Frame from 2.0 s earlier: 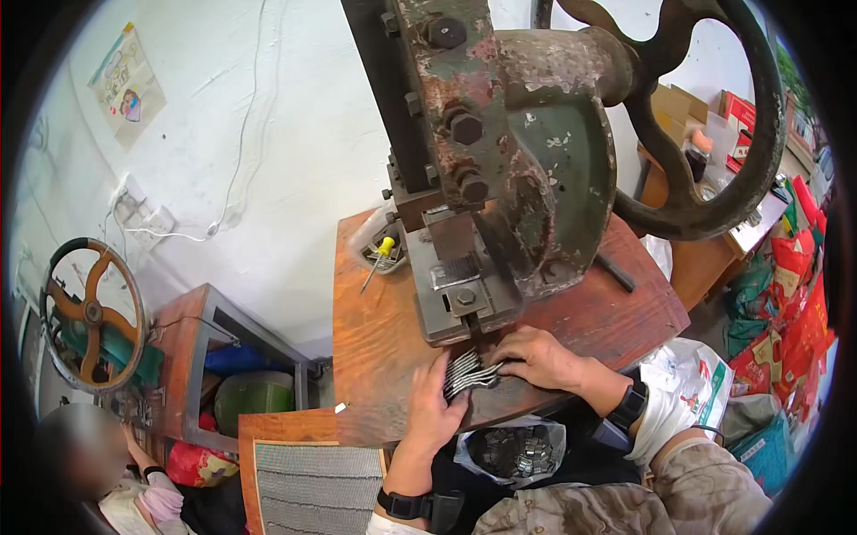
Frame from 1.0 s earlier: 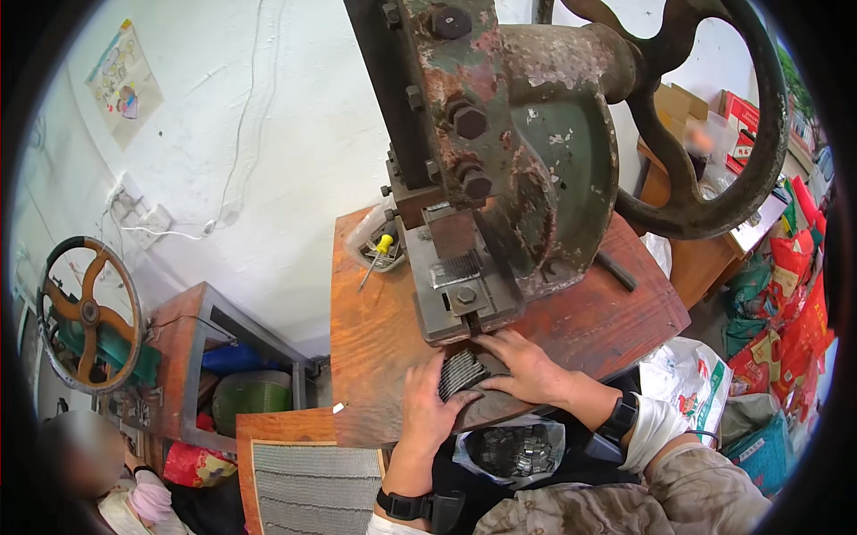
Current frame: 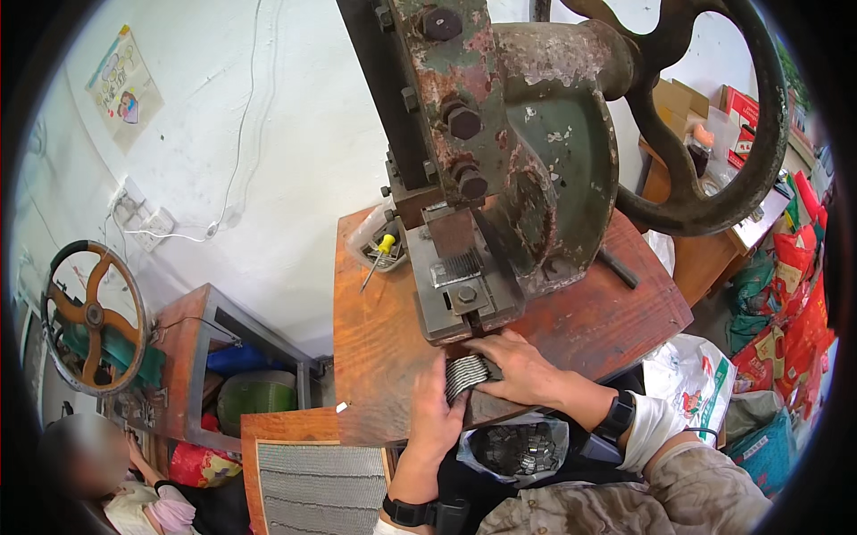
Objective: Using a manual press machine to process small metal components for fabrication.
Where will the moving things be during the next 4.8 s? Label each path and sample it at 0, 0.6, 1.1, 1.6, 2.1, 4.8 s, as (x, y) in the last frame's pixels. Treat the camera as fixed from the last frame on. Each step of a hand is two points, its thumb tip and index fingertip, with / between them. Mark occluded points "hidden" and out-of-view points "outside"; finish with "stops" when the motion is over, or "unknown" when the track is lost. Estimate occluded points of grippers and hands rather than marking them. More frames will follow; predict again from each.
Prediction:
press handwheel: (657, 58) (657, 58) (657, 58) (657, 58) (657, 58) (669, 70)
stack of ridged metal strips: (466, 374) (457, 376) (458, 375) (392, 316) (415, 256) (454, 279)
left hand: (467, 393)/(443, 352) (461, 395)/(431, 350) (459, 394)/(441, 363) (403, 323)/(385, 315) (427, 264)/(429, 243) (435, 280)/(435, 259)
right hand: (476, 391)/(464, 340) (476, 388)/(460, 348) (474, 383)/(456, 349) (495, 389)/(481, 363) (493, 389)/(481, 365) (704, 208)/(719, 186)

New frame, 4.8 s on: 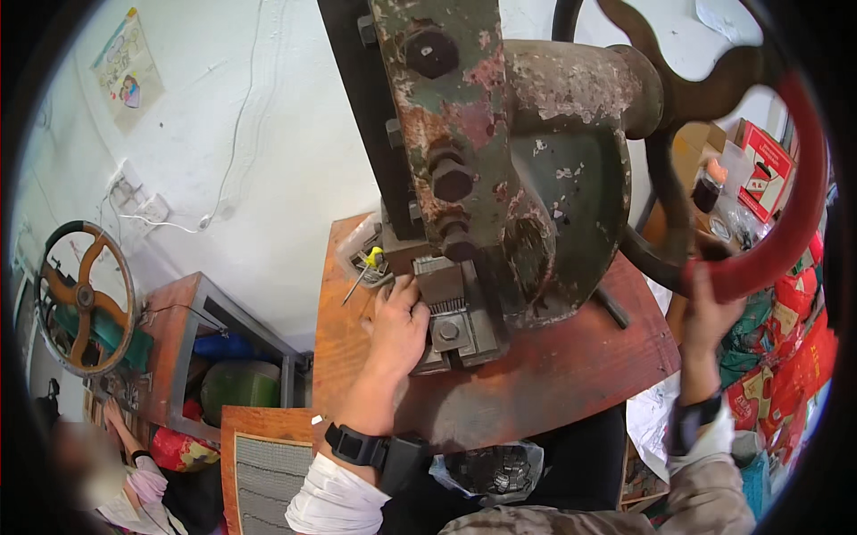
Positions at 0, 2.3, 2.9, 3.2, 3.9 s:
press handwheel: (690, 102) (669, 95) stops
stack of ridged metal strips: (437, 302) (453, 408) (438, 412) (402, 456) hidden
left hand: (417, 303)/(418, 280) (459, 421)/(430, 393) (448, 409)/(428, 401) (359, 432)/(412, 437) (383, 509)/(372, 502)
right hand: (708, 257)/(726, 233) (572, 389)/(573, 370) (568, 390)/(570, 373) (572, 385)/(573, 372) (593, 369)/(589, 360)

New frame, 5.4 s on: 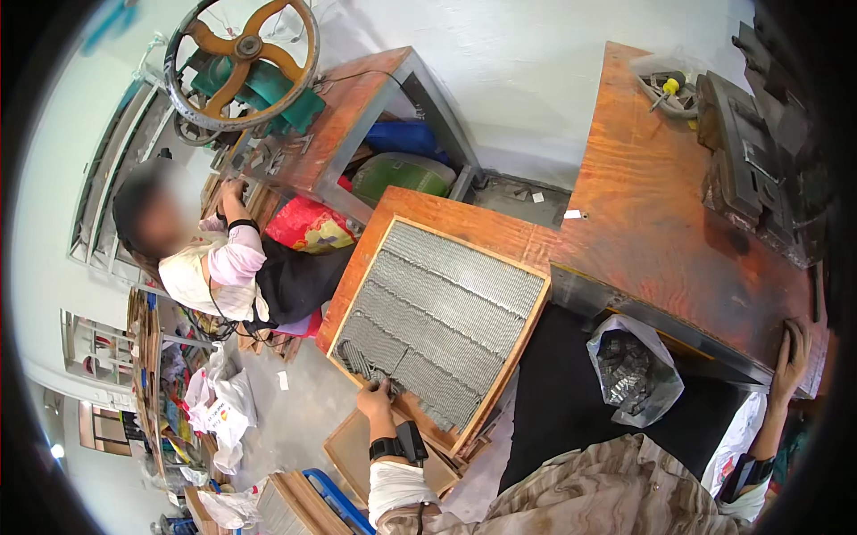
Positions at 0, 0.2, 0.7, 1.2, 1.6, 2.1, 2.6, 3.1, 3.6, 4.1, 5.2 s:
stack of ridged metal strips: (382, 383) (380, 381) (379, 362) (705, 283) (706, 279) (705, 269) (707, 271) (706, 274) (704, 276) (694, 284) (693, 277)
small bunch of metal strips: hidden hidden hidden hidden hidden (437, 417) (439, 419) (431, 417) (489, 335) (698, 252) hidden
left hand: (386, 377)/(381, 384) (386, 377)/(381, 385) (389, 364)/(385, 360) (679, 297)/(690, 266) (689, 292)/(700, 231) (398, 400)/(391, 395) (429, 416)/(428, 412) (422, 415)/(419, 415) (480, 332)/(479, 321) (682, 267)/(687, 236) (676, 299)/(677, 220)
right hand: (791, 338)/(790, 326) (789, 338)/(789, 326) (781, 336)/(784, 327) (717, 326)/(737, 268) (706, 301)/(718, 240) (719, 295)/(716, 253) (721, 295)/(719, 259) (719, 297)/(717, 260) (711, 299)/(714, 268) (701, 304)/(708, 268) (694, 300)/(709, 238)

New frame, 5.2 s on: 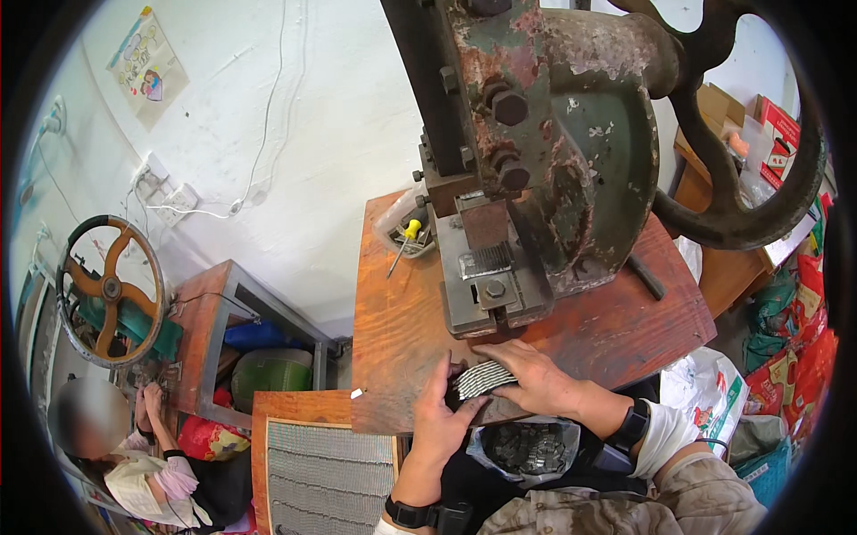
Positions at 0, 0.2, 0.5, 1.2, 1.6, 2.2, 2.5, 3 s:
stack of ridged metal strips: (483, 380) (482, 382) (490, 376) (491, 370) (487, 367) (482, 375) (408, 356) (463, 261)
left hand: (481, 402)/(445, 349) (481, 397)/(451, 347) (486, 394)/(458, 343) (488, 389)/(470, 350) (489, 387)/(472, 350) (476, 394)/(460, 362) (416, 362)/(398, 340) (480, 251)/(471, 239)
right hand: (498, 394)/(481, 345) (498, 395)/(481, 344) (501, 407)/(502, 334) (511, 384)/(515, 350) (509, 389)/(518, 345) (518, 383)/(514, 337) (537, 390)/(530, 359) (535, 394)/(527, 369)

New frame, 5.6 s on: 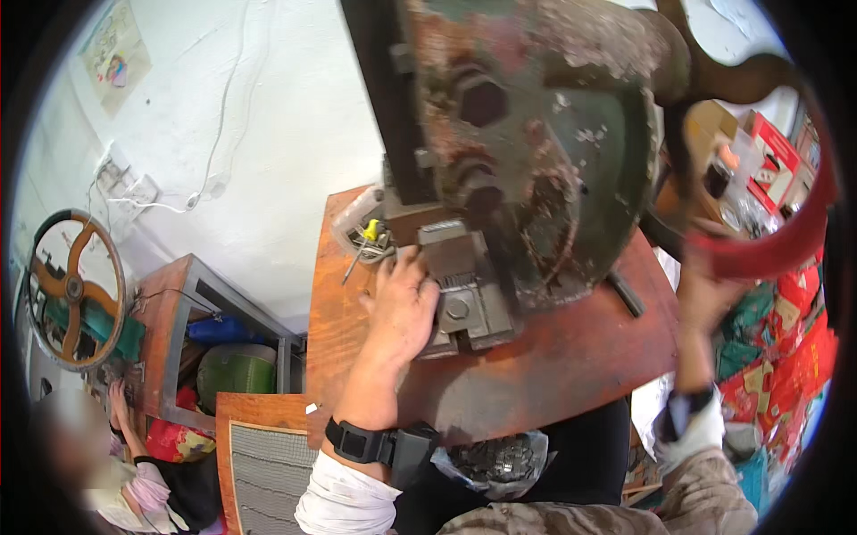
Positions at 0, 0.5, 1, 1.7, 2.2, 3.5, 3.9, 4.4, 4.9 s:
press handwheel: (710, 78) (702, 70) (682, 54) (682, 54) (682, 54) hidden hidden hidden hidden
stack of ridged metal strips: (453, 281) (418, 279) (345, 350) (448, 399) (407, 416) hidden hidden hidden hidden
left hand: (430, 293)/(430, 265) (447, 286)/(411, 258) (342, 361)/(348, 343) (449, 420)/(413, 375) (391, 398)/(418, 397) outside (309, 529)/(288, 525) (303, 532)/(287, 529) (290, 525)/(283, 528)

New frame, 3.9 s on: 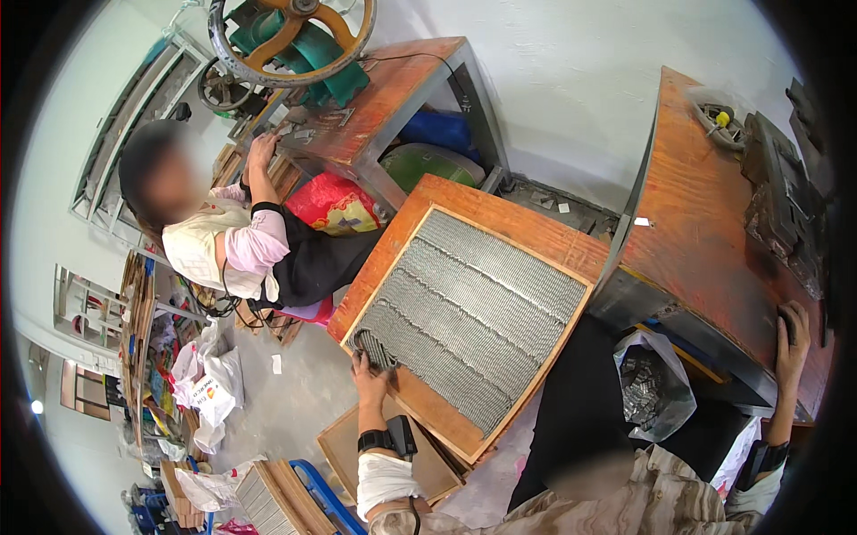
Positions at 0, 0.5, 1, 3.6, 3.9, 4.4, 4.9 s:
few loose metal strips: (378, 356) (371, 353) (366, 348) (362, 357) (361, 397) (367, 369) (375, 354)
left hand: (391, 367)/(366, 350) (381, 367)/(363, 354) (369, 351)/(356, 351) (372, 363)/(363, 360) (353, 396)/(356, 393) (373, 377)/(367, 365) (383, 362)/(372, 346)

